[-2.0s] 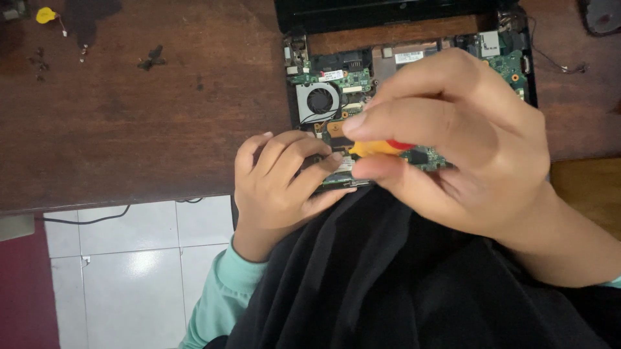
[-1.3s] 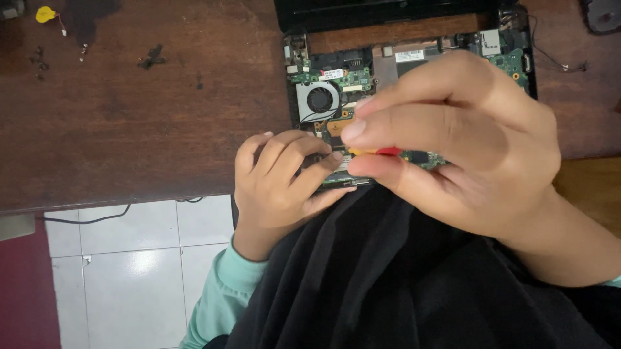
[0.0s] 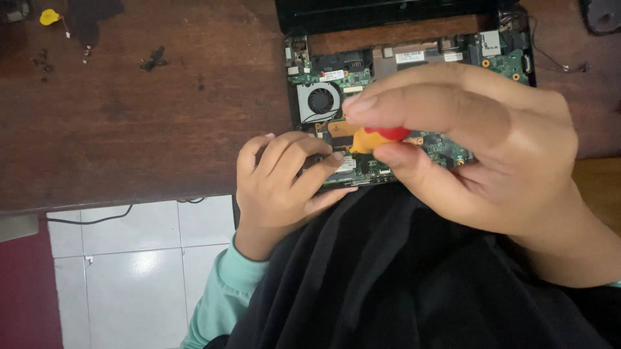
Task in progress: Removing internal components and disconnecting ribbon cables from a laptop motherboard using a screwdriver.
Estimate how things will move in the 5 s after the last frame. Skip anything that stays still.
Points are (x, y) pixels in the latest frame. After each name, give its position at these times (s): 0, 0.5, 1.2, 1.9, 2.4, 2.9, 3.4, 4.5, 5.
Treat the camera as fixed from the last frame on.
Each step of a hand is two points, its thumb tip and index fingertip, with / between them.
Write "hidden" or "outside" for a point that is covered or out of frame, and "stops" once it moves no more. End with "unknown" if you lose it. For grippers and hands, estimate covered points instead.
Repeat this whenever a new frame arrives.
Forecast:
yellow screwdriver with red cap: (374, 139) (368, 156) (363, 170) (528, 55) (600, 19) (534, 43) (541, 47) (536, 44) (540, 39)
left hand: (355, 181)/(333, 161) (353, 179)/(330, 162) (353, 183)/(332, 156) (361, 186)/(341, 157) (358, 199)/(348, 157) (363, 211)/(352, 154) (361, 196)/(352, 152) (326, 181)/(319, 136) (303, 131)/(317, 119)
right hand: (374, 137)/(361, 110) (338, 172)/(344, 128) (352, 170)/(333, 152) (564, 51)/(602, 25) (609, 37)/outside (532, 71)/(521, 54) (538, 72)/outside (523, 71)/(545, 8) (529, 70)/(538, 17)

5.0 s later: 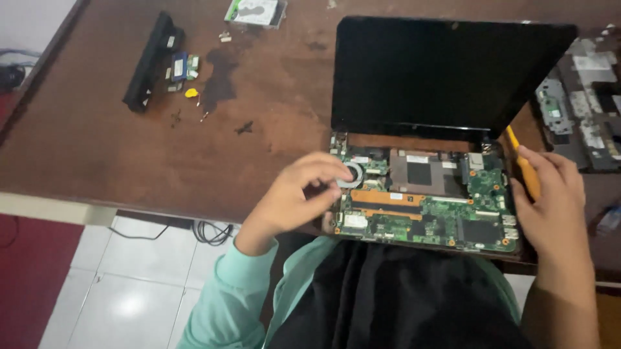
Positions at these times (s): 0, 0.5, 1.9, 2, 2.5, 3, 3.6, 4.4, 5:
yellow screwdriver with red cap: (524, 165) (522, 164) (521, 168) (521, 168) (525, 168) (601, 244) (498, 289) (502, 276) (604, 251)
tiny black screw: hidden hidden hidden hidden hidden hidden (426, 227) (410, 224) hidden
left hand: (336, 191)/(348, 184) (305, 180)/(313, 172) (200, 118)/(203, 115) (199, 117)/(203, 116) (202, 112)/(202, 116) (386, 185)/(392, 187) (416, 217)/(424, 220) (414, 212)/(418, 217) (400, 160)/(410, 140)
right hand: (518, 186)/(521, 150) (517, 186)/(513, 157) (518, 184)/(511, 155) (516, 183)/(510, 155) (521, 183)/(526, 153) outside/(612, 266) (518, 321)/(537, 307) (511, 304)/(562, 302) outside

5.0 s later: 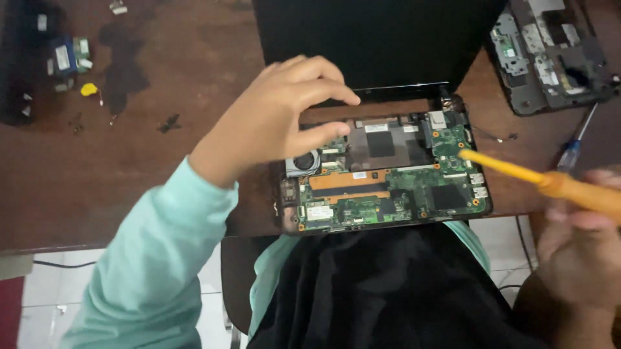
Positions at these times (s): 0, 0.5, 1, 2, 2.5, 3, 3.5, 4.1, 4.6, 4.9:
yellow screwdriver with red cap: (558, 185) (530, 140) (390, 127) (373, 126) (372, 126) (369, 129) (350, 137) (343, 138) (334, 139) (337, 138)
left hand: (347, 131)/(354, 105) (333, 169)/(336, 135) (326, 168)/(333, 137) stops
right hand: (584, 206)/(604, 187) (594, 165)/(599, 118) (387, 125)/(412, 89) (369, 131)/(379, 95) (369, 131)/(376, 94) (368, 135)/(375, 99) (358, 135)/(345, 116) (360, 130)/(331, 106) (357, 127)/(322, 94) (343, 131)/(331, 111)

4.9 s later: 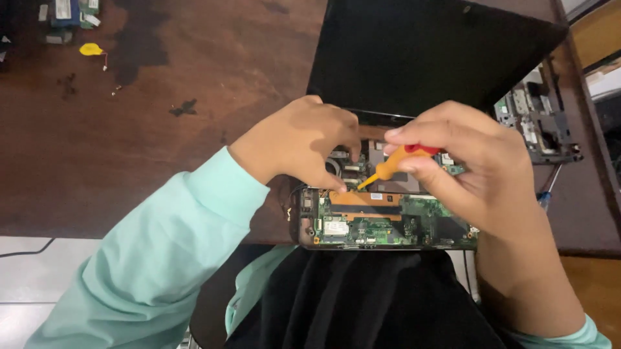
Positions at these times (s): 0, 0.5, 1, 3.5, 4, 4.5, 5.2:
yellow screwdriver with red cap: (393, 165) (401, 158) (399, 168) hidden (489, 178) (493, 177) (496, 189)
left hand: (342, 191)/(350, 161) (342, 189)/(353, 154) (342, 189)/(351, 154) (143, 22)/(147, 25) (96, 89)/(105, 86) (101, 83)/(117, 87) (172, 90)/(181, 93)
right hand: (402, 159)/(391, 138) (412, 147)/(402, 118) (415, 154)/(396, 132) unknown

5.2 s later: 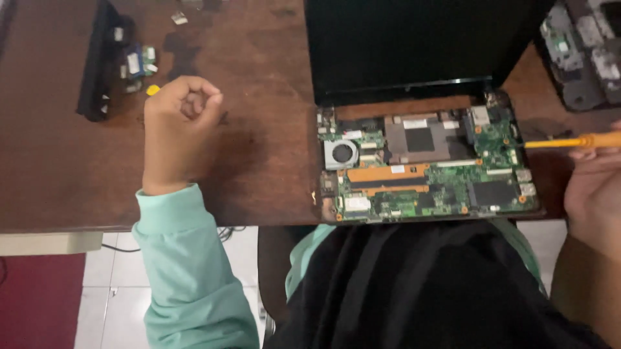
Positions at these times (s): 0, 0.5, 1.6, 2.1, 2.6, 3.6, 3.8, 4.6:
yellow screwdriver with red cap: (587, 142) (583, 273) (551, 270) (538, 248) (526, 158) (419, 134) (473, 112) (476, 94)
tiny black screw: hidden (426, 217) (416, 218) (418, 211) (391, 192) (355, 167) (360, 153) (379, 96)
left hand: (211, 100)/(217, 101) (420, 221)/(400, 219) (413, 221)/(372, 220) (417, 212)/(382, 221) (361, 136)/(346, 114) (361, 163)/(364, 128) (365, 152)/(369, 128) (374, 104)/(373, 98)
right hand: outside/(610, 137) (565, 262)/(585, 250) (546, 268)/(563, 251) (558, 225)/(545, 242) (542, 171)/(533, 157) (452, 118)/(452, 101) (517, 105)/(501, 95) (543, 95)/(523, 79)

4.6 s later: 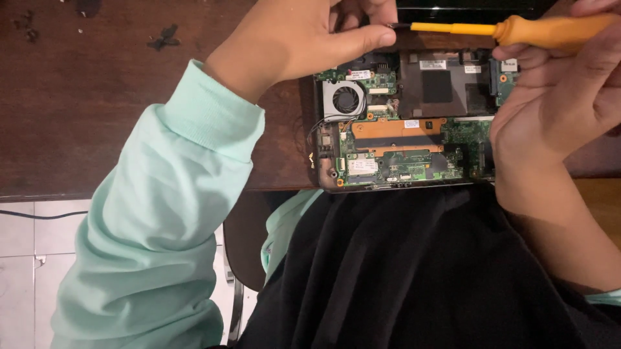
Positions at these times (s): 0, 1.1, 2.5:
yellow screwdriver with red cap: (519, 31) (516, 36) (502, 87)
left hand: (385, 37)/(385, 28) (388, 35)/(382, 33) (363, 106)/(346, 68)
right hand: (620, 36)/(581, 14) (618, 53)/(581, 22) (613, 80)/(567, 47)

